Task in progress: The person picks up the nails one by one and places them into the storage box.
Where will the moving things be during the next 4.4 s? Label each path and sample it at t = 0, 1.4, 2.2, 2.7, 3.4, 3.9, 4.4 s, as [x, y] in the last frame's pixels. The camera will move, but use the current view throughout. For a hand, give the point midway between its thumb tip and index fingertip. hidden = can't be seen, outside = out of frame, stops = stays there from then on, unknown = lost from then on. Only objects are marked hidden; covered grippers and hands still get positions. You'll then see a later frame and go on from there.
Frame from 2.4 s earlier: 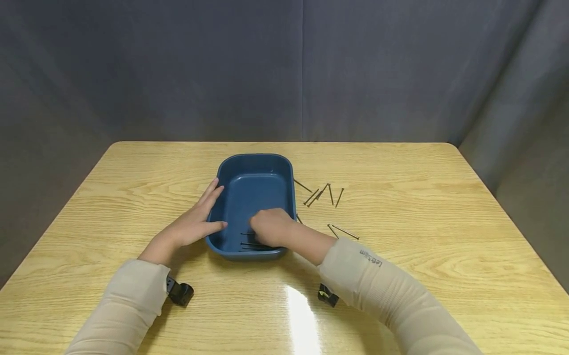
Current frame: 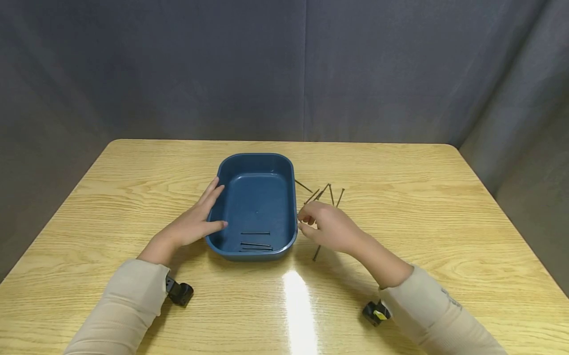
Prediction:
long black nail: [345, 232] [345, 232] [345, 232] [340, 229] [339, 230] [327, 221] [311, 213]
right hand: [300, 221] [331, 226] [339, 229] [346, 234] [346, 233] [333, 224] [317, 218]

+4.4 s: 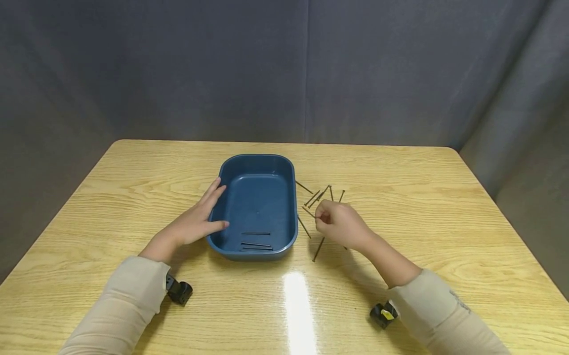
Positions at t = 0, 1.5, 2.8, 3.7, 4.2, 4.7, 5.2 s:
long black nail: [310, 213] [268, 214] [255, 218] [251, 227] [251, 226] [251, 225] [256, 225]
right hand: [317, 219] [280, 217] [266, 218] [261, 223] stops

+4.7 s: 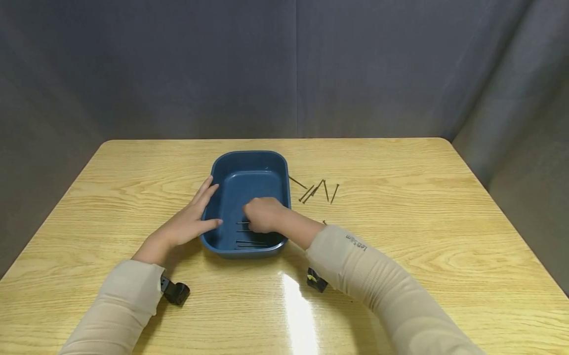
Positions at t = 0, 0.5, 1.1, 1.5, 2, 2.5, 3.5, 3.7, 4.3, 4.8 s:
right hand: [256, 219] [254, 218] [266, 215] [278, 214] [293, 216] [307, 220] [326, 226] [330, 229] [330, 226] [331, 224]

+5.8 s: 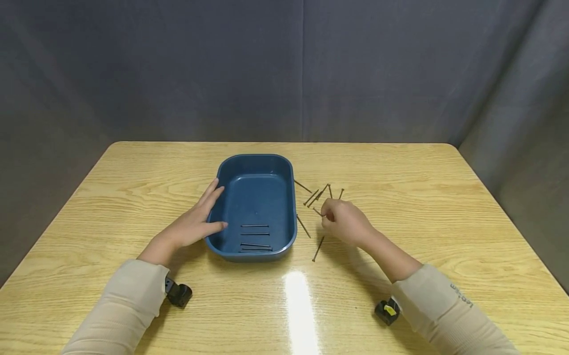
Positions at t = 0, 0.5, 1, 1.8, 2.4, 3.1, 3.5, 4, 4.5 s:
long black nail: [318, 213] [306, 209] [292, 207] [269, 215] [258, 215] [251, 218] [248, 222] stops
right hand: [323, 216] [311, 212] [298, 211] [278, 216] [269, 218] [262, 219] [259, 223] stops

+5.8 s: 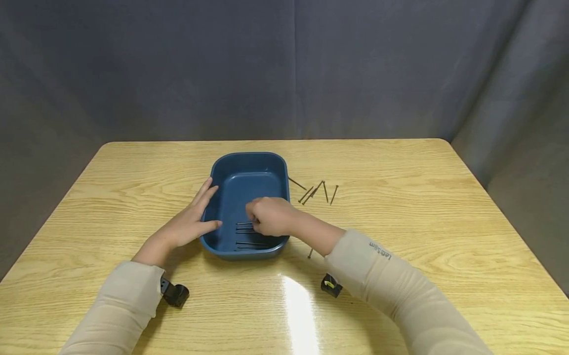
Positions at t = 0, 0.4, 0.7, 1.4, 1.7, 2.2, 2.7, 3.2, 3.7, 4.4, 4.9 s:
long black nail: [311, 253] [311, 253] [311, 253] [311, 253] [311, 253] [311, 253] [311, 253] [310, 247] [307, 248] [308, 237] [305, 228]
right hand: [259, 220] [261, 216] [269, 215] [288, 212] [298, 213] [309, 224] [313, 234] [317, 237] [318, 240] [319, 236] [315, 229]

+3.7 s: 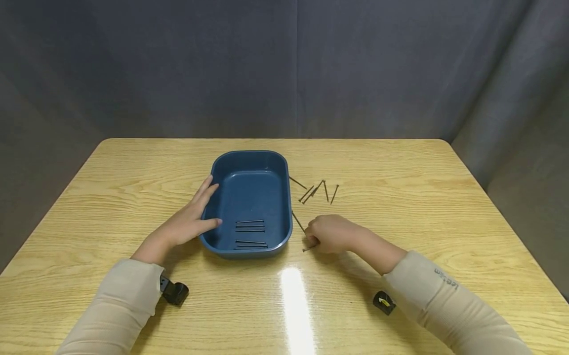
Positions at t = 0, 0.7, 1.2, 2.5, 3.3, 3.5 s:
long black nail: [310, 248] [311, 237] [309, 227] [269, 207] [250, 208] [248, 208]
right hand: [319, 239] [320, 235] [316, 228] [279, 210] [261, 209] [260, 209]

